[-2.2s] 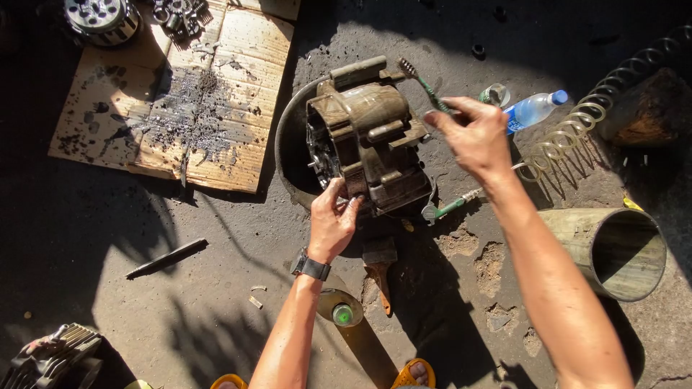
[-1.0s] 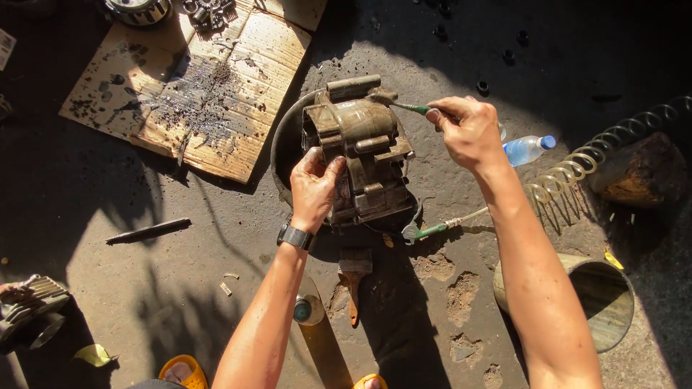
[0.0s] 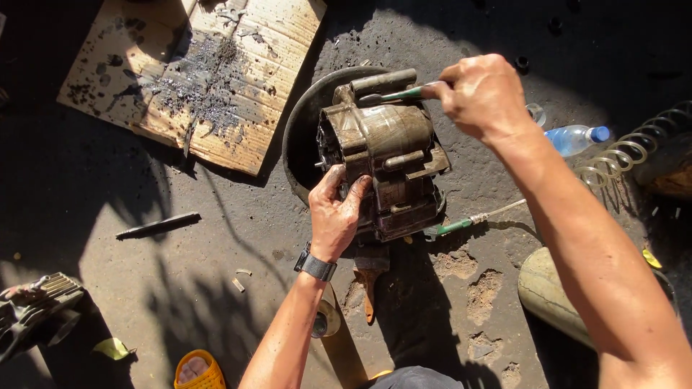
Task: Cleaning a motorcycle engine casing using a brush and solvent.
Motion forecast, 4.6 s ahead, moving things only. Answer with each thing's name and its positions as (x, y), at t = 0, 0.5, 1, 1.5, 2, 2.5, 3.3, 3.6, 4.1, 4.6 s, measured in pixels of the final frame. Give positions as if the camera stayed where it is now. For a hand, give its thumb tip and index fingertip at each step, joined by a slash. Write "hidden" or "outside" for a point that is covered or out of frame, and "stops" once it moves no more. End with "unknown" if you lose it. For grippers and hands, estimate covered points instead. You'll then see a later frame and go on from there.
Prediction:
green-handled scrub brush: (411, 93) (410, 92) (442, 100) (412, 100) (407, 95) (441, 91) (444, 136) (460, 150) (418, 126) (458, 189)
left hand: (368, 179)/(362, 175) (372, 183)/(363, 173) (373, 184)/(367, 181) (371, 183)/(360, 184) (374, 186)/(364, 181) (369, 189)/(360, 185) (360, 188)/(350, 194) (357, 188)/(349, 191) (360, 188)/(354, 185) (350, 182)/(341, 192)
right hand: (435, 85)/(439, 88) (433, 87)/(441, 89) (468, 103)/(462, 105) (439, 92)/(437, 92) (430, 92)/(426, 90) (458, 91)/(458, 89) (473, 155)/(451, 142) (482, 178)/(468, 163) (466, 142)/(445, 133) (471, 213)/(464, 197)

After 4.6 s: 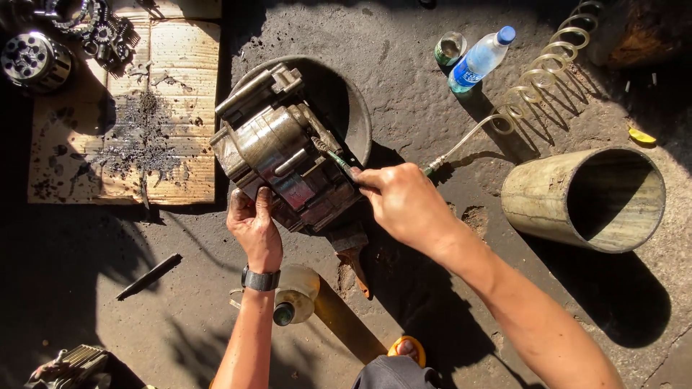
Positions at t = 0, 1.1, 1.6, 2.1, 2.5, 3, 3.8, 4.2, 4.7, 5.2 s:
metal engine casing: (283, 151) (284, 158) (270, 167) (275, 170) (269, 174) (272, 176) (274, 174) (269, 169) (279, 175) (285, 172)
green-handled scrub brush: (342, 163) (349, 157) (318, 169) (300, 146) (307, 161) (319, 147) (336, 164) (324, 170) (333, 157) (344, 175)
left hand: (264, 190)/(259, 202) (259, 195)/(258, 203) (235, 203)/(232, 205) (247, 208)/(243, 207) (240, 211)/(239, 215) (245, 214)/(242, 215) (248, 214)/(244, 210) (243, 210)/(240, 213) (246, 215)/(242, 215) (253, 213)/(248, 206)
right hand: (362, 182)/(352, 168) (363, 186)/(355, 172) (334, 193)/(327, 179) (315, 164)/(307, 155) (338, 171)/(319, 165) (342, 162)/(339, 154) (365, 191)/(351, 179) (355, 189)/(343, 181) (351, 178)/(342, 168) (360, 189)/(352, 180)

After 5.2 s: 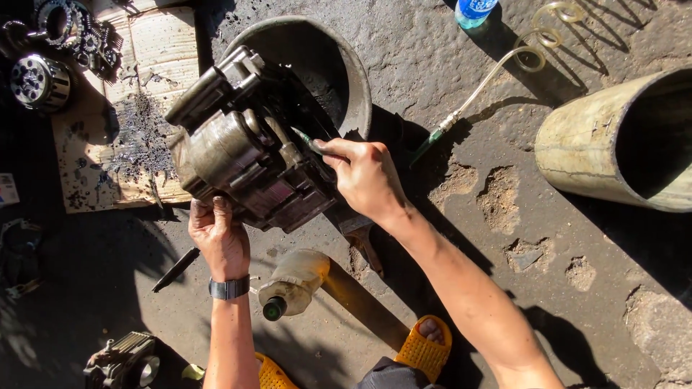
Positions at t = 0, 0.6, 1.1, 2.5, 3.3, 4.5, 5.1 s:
metal engine casing: (249, 146) (218, 123) (184, 120) (181, 109) (166, 117) (182, 115) (184, 114)
green-handled scrub brush: (307, 140) (292, 125) (209, 150) (224, 113) (228, 167) (211, 146) (251, 139)
left hand: (220, 199)/(212, 192) (188, 162)/(185, 156) (197, 160)/(196, 157) (205, 149)/(208, 162) (190, 153)/(196, 160) (212, 152)/(212, 152) (210, 144)/(212, 155)
right hand: (330, 155)/(319, 146) (328, 140)/(325, 129) (230, 177)/(226, 158) (220, 155)/(223, 137) (231, 197)/(230, 184) (221, 158)/(209, 157) (263, 173)/(259, 161)

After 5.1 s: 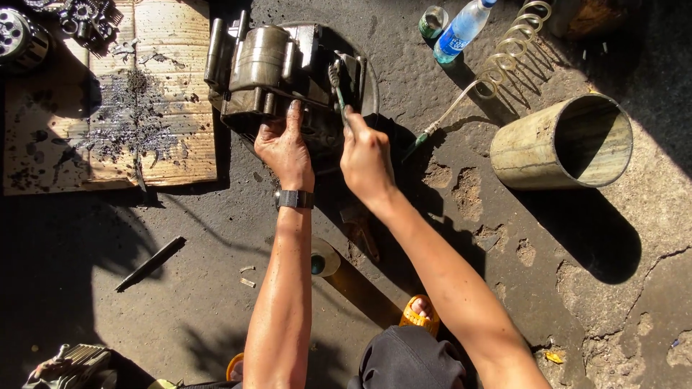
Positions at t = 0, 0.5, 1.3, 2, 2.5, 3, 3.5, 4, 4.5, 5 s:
metal engine casing: (279, 76) (278, 71) (274, 74) (264, 108) (254, 87) (252, 80) (260, 78) (256, 73) (253, 78) (260, 81)
green-handled scrub brush: (341, 100) (362, 106) (359, 131) (397, 224) stops
solvent bottle with green cap: (323, 258) (323, 258) (323, 258) (323, 258) (321, 240) (441, 132) (423, 124) (479, 124) (471, 93) (342, 59)
left hand: (293, 106)/(290, 116) (284, 103)/(283, 110) (278, 100)/(278, 106) (243, 97)/(238, 93) (243, 94)/(237, 95) (275, 98)/(267, 97) (287, 94)/(282, 111) (288, 101)/(276, 100) (282, 96)/(286, 110) (264, 89)/(295, 126)
right hand: (348, 128)/(342, 120) (367, 119)/(362, 122) (367, 153)/(363, 134) (369, 248)/(378, 224) (312, 259)/(313, 237) (426, 127)/(396, 99) (389, 132)/(365, 93) (436, 117)/(428, 89) (443, 83)/(430, 51) (347, 45)/(344, 13)

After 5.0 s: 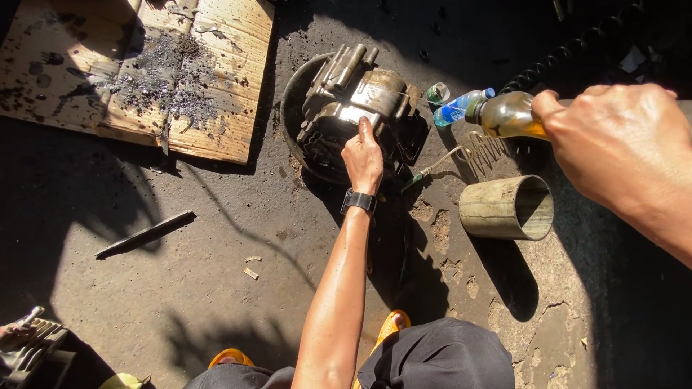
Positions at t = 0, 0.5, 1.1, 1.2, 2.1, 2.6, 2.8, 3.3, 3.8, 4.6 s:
metal engine casing: (360, 111) (356, 112) (362, 118) (364, 117) (364, 109) (359, 110) (362, 109) (367, 108) (372, 119) (375, 119)
solvent bottle with green cap: (595, 124) (556, 113) (596, 136) (608, 147) (598, 216) (586, 218) (564, 223) (540, 223) (590, 187) (487, 226)
left hand: (364, 118)/(371, 155) (373, 119)/(377, 153) (373, 124)/(374, 137) (375, 125)/(375, 138) (380, 136)/(362, 141) (374, 142)/(356, 159) (370, 140)/(352, 164) (366, 139)/(356, 163) (371, 148)/(363, 157) (374, 149)/(363, 147)
right hand: (569, 117)/(567, 101) (526, 112)/(523, 91) (596, 135)/(583, 116) (599, 139)/(593, 130) (580, 207)/(564, 187) (566, 209)/(552, 188) (555, 216)/(535, 195) (540, 216)/(520, 198) (561, 172)/(558, 158) (495, 240)/(485, 213)

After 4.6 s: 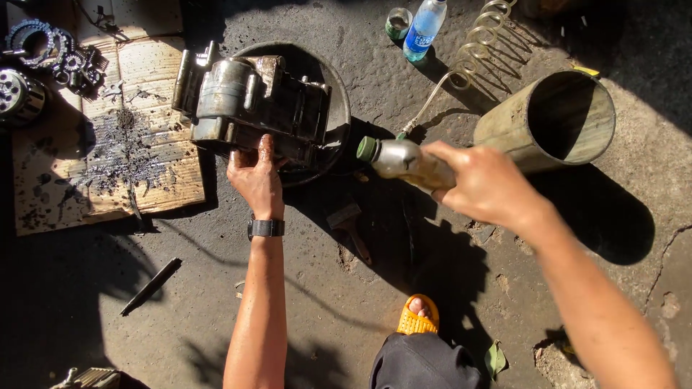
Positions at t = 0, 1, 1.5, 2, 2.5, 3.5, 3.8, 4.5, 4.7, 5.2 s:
metal engine casing: (251, 105) (252, 96) (244, 104) (226, 107) (231, 108) (260, 105) (269, 108) (246, 110) (247, 112) (249, 103)
green-handled scrub brush: (411, 236) (404, 219) (332, 98) (260, 81) (261, 82) (296, 95) (306, 101) (255, 92) (246, 83) (239, 75)
solvent bottle with green cap: (432, 170) (305, 266) stops
left hand: (264, 136)/(259, 137) (246, 123)/(247, 126) (245, 121)/(236, 124) (246, 130)/(240, 129) (251, 133)/(243, 128) (276, 139)/(269, 137) (276, 142)/(268, 136) (278, 146)/(273, 147) (279, 146)/(275, 151) (282, 142)/(274, 163)
right hand: (440, 186)/(420, 156) (403, 238)/(417, 233) (354, 120)/(344, 95) (294, 102)/(288, 97) (296, 103)/(288, 97) (330, 124)/(318, 115) (340, 129)/(328, 115) (308, 108)/(291, 102) (297, 101)/(280, 90) (280, 94)/(270, 83)

